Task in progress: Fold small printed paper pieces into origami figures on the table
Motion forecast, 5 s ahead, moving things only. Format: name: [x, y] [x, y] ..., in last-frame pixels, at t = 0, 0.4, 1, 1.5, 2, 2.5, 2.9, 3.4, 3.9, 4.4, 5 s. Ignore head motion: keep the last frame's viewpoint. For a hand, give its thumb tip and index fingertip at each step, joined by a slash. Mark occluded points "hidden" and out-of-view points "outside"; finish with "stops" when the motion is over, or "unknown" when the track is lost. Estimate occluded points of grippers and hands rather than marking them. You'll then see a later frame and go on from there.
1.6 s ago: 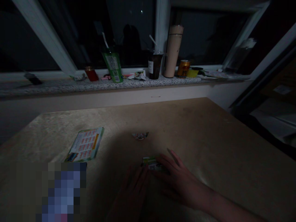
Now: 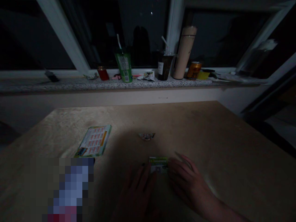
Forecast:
green and white printed paper piece: [158, 165] [159, 164] [156, 162] [157, 164] [157, 162] [164, 174] [163, 175] [160, 169] [157, 167] [156, 168] [153, 165]
left hand: [159, 208]/[157, 175] [158, 205]/[156, 173] [149, 191]/[155, 171] [150, 195]/[158, 175] [151, 195]/[159, 177] [154, 202]/[162, 188] [152, 198]/[161, 188] [148, 189]/[155, 171] [152, 196]/[156, 172] [153, 209]/[160, 174] [153, 207]/[160, 174]
right hand: [174, 178]/[165, 174] [173, 178]/[165, 174] [173, 180]/[162, 173] [175, 182]/[163, 174] [176, 188]/[163, 178] [174, 192]/[168, 190] [173, 194]/[163, 185] [171, 186]/[162, 183] [171, 185]/[162, 179] [169, 181]/[162, 173] [159, 169]/[161, 169]

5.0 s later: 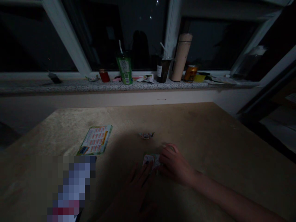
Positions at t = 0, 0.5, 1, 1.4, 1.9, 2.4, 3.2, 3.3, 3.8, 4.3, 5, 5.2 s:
left hand: [152, 202]/[158, 170] [152, 201]/[158, 169] [153, 202]/[160, 172] [157, 207]/[158, 170] [160, 214]/[160, 170] [158, 205]/[159, 174] [159, 212]/[160, 174] [159, 212]/[160, 173] [159, 213]/[161, 172] [161, 214]/[160, 173] [160, 214]/[159, 174] [157, 213]/[160, 174]
right hand: [158, 166]/[160, 166] [156, 158]/[159, 159] [155, 158]/[159, 157] [155, 158]/[159, 157] [159, 158]/[158, 157] [159, 158]/[158, 158] [156, 162]/[161, 160] [157, 169]/[162, 160] [159, 169]/[160, 158] [162, 166]/[160, 159] [168, 162]/[162, 157] [168, 162]/[163, 157]

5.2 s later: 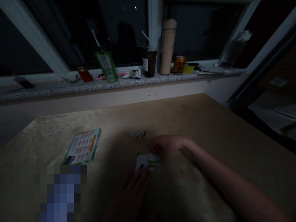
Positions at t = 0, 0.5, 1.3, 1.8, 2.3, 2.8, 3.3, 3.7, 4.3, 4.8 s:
green and white printed paper piece: [146, 162] [145, 161] [144, 162] [145, 172] [146, 168] [146, 166] [146, 165] [146, 164] [148, 164] [149, 166]
left hand: [154, 215]/[154, 174] [147, 193]/[153, 173] [143, 182]/[150, 170] [140, 180]/[147, 176] [135, 174]/[139, 165] [142, 181]/[148, 168] [146, 185]/[151, 166] [148, 190]/[151, 168] [149, 197]/[151, 168] [152, 204]/[156, 171]
right hand: [163, 161]/[157, 156] [161, 161]/[155, 159] [155, 168]/[150, 168] [155, 178]/[153, 179] [154, 162]/[160, 168] [154, 162]/[158, 166] [154, 163]/[158, 164] [154, 164]/[159, 164] [155, 160]/[162, 162] [154, 155]/[159, 155]

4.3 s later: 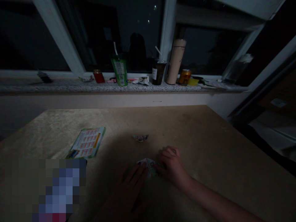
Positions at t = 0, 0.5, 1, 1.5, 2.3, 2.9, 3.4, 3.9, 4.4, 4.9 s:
green and white printed paper piece: [148, 167] [149, 169] [147, 167] [147, 169] [148, 169] [148, 170] [148, 170] [148, 170] [148, 171] [151, 174]
left hand: [145, 201]/[151, 171] [147, 208]/[155, 174] [144, 202]/[150, 171] [144, 202]/[146, 170] [144, 205]/[148, 170] [145, 207]/[148, 170] [147, 208]/[149, 169] [151, 206]/[150, 169] [154, 201]/[150, 168] [152, 206]/[150, 169]
right hand: [154, 164]/[161, 166] [154, 159]/[159, 159] [156, 174]/[148, 166] [155, 187]/[145, 176] [157, 197]/[145, 175] [158, 195]/[146, 173] [158, 196]/[145, 174] [156, 198]/[146, 176] [154, 200]/[145, 175] [152, 181]/[146, 162]

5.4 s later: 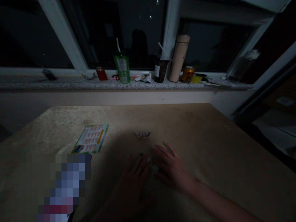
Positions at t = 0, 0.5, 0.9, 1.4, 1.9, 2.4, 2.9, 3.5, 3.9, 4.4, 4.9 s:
left hand: [154, 198]/[153, 165] [154, 198]/[153, 165] [153, 196]/[153, 164] [152, 191]/[153, 164] [146, 179]/[151, 164] [143, 175]/[149, 168] [144, 167]/[148, 167] [144, 167]/[149, 164] [142, 167]/[145, 162] [143, 169]/[147, 165] [145, 199]/[155, 171]
right hand: [156, 174]/[151, 163] [162, 180]/[154, 164] [162, 174]/[156, 167] [160, 178]/[155, 167] [159, 177]/[155, 165] [162, 168]/[156, 166] [158, 178]/[152, 176] [157, 181]/[151, 177] [157, 179]/[152, 178] [157, 178]/[154, 177] [160, 168]/[157, 163]

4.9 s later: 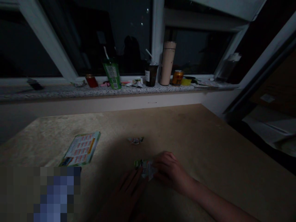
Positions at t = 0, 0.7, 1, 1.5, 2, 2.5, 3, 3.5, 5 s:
left hand: [140, 210]/[149, 179] [143, 215]/[151, 179] [144, 216]/[151, 178] [145, 217]/[150, 179] [143, 215]/[149, 177] [147, 216]/[152, 177] [148, 220]/[151, 176] [148, 221]/[151, 178] [151, 221]/[153, 178]
right hand: [154, 175]/[151, 169] [148, 169]/[152, 165] [148, 166]/[152, 164] [151, 165]/[154, 166] [150, 165]/[152, 163] [150, 166]/[151, 162] [150, 165]/[150, 162] [149, 164]/[149, 162] [158, 167]/[154, 162]

